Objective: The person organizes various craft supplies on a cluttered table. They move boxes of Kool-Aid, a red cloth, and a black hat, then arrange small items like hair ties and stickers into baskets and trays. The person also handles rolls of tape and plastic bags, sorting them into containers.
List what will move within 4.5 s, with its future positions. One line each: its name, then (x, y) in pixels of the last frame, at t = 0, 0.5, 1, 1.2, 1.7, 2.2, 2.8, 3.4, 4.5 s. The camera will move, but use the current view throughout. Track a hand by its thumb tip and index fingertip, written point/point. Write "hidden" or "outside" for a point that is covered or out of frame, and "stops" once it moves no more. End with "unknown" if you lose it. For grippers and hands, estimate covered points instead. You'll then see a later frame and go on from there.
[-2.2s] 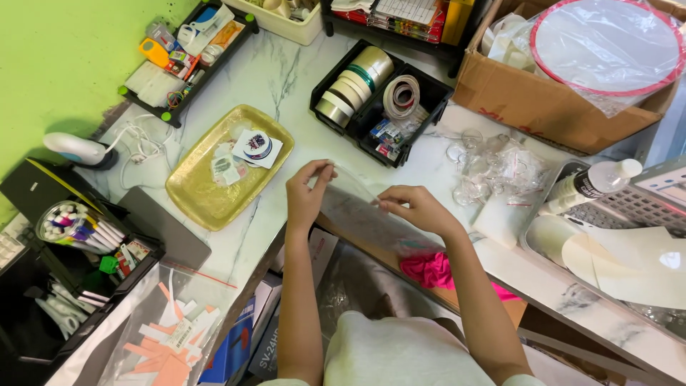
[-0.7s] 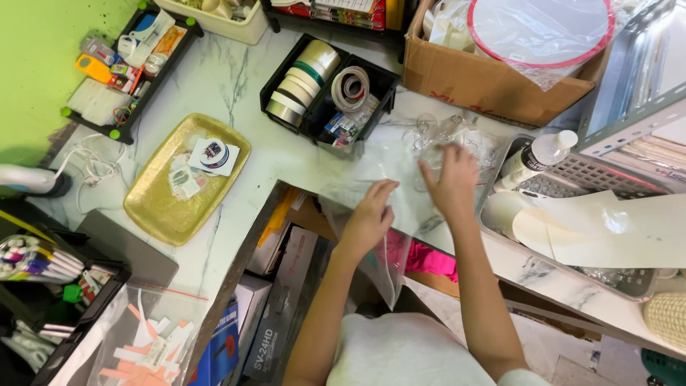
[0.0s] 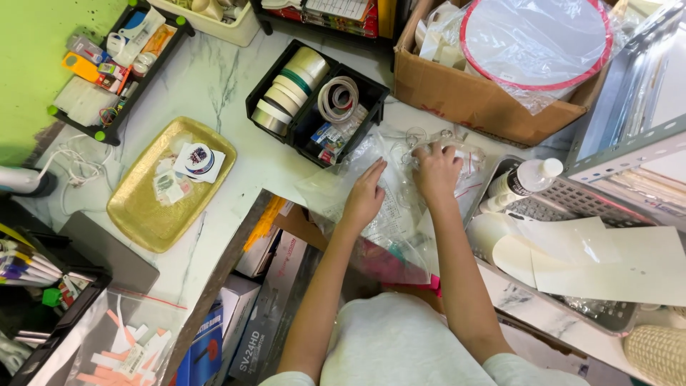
large clear plastic bag: (373, 209) (354, 206) (309, 190) (307, 174) (320, 135) (319, 143) (318, 144) (322, 143) (325, 149)
black bin of tape rolls: (316, 104) (303, 99) (264, 73) (246, 65) stops
bunch of small clear packets and key rings: (445, 166) (412, 151) (412, 151) (412, 151) (408, 148) (414, 154) (414, 159) (405, 155) (412, 159)
left hand: (379, 188)/(384, 162) (356, 164)/(353, 145) (309, 147)/(315, 129) (310, 136)/(320, 117) (349, 135)/(370, 107) (353, 144)/(369, 125) (332, 151)/(349, 122) (340, 145)/(351, 120) (342, 150)/(355, 128)
right hand: (416, 172)/(415, 155) (329, 132)/(352, 105) (307, 126)/(320, 92) (354, 160)/(358, 134) (426, 149)/(429, 151) (349, 154)/(355, 142) (409, 169)/(418, 147) (348, 151)/(360, 135) (391, 192)/(410, 144)

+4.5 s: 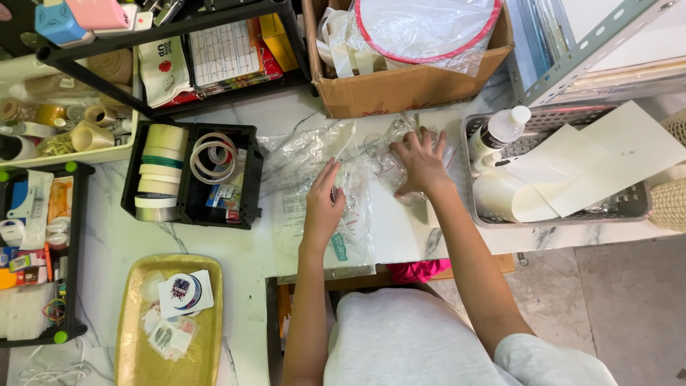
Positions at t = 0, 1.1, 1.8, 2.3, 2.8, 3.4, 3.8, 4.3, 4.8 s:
bunch of small clear packets and key rings: (409, 161) (401, 164) (394, 164) (389, 162) (390, 177) (368, 191) (344, 197) stops
left hand: (339, 190)/(339, 161) (342, 189)/(341, 160) (343, 189)/(340, 160) (337, 186)/(335, 156) (343, 184)/(343, 155) (337, 181)/(337, 153) (323, 183)/(323, 155) (327, 182)/(326, 155) (331, 185)/(332, 157)
right hand: (400, 198)/(393, 144) (360, 196)/(357, 164) (412, 163)/(406, 150) (358, 180)/(353, 153) (384, 183)/(373, 154) (349, 186)/(340, 169) (383, 189)/(375, 158) (380, 182)/(373, 162) (354, 179)/(345, 157)

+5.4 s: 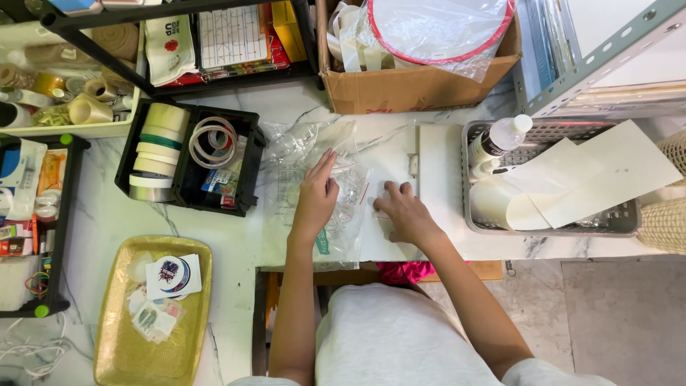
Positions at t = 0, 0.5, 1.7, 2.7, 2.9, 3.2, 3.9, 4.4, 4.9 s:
large clear plastic bag: (316, 193) (315, 194) (307, 184) (324, 190) (338, 189) (333, 186) (337, 180) (332, 179) (335, 184)
bunch of small clear packets and key rings: (341, 193) (341, 193) (306, 176) (326, 167) (335, 166) (333, 160) (332, 156) (330, 157) (337, 156)
left hand: (332, 180)/(335, 153) (333, 181)/(334, 154) (357, 237)/(334, 208) (350, 266)/(348, 241) (349, 235)/(336, 219) (362, 233)/(318, 198) (354, 224)/(314, 200) (312, 214)/(276, 203) (314, 209)/(281, 197)
right hand: (396, 237)/(376, 208) (374, 183)/(377, 164) (334, 211)/(320, 174) (321, 183)/(318, 156) (337, 201)/(332, 170) (327, 183)/(313, 161) (370, 181)/(349, 164) (306, 215)/(282, 200) (317, 194)/(300, 174)

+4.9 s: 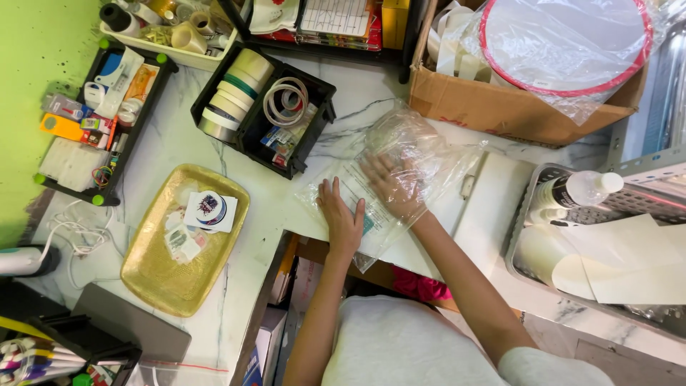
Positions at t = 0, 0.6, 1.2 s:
left hand: (363, 200)/(336, 178) (360, 193)/(338, 168) (345, 196)/(331, 168)
right hand: (369, 187)/(360, 162) (410, 224)/(401, 208) (353, 174)/(350, 152)

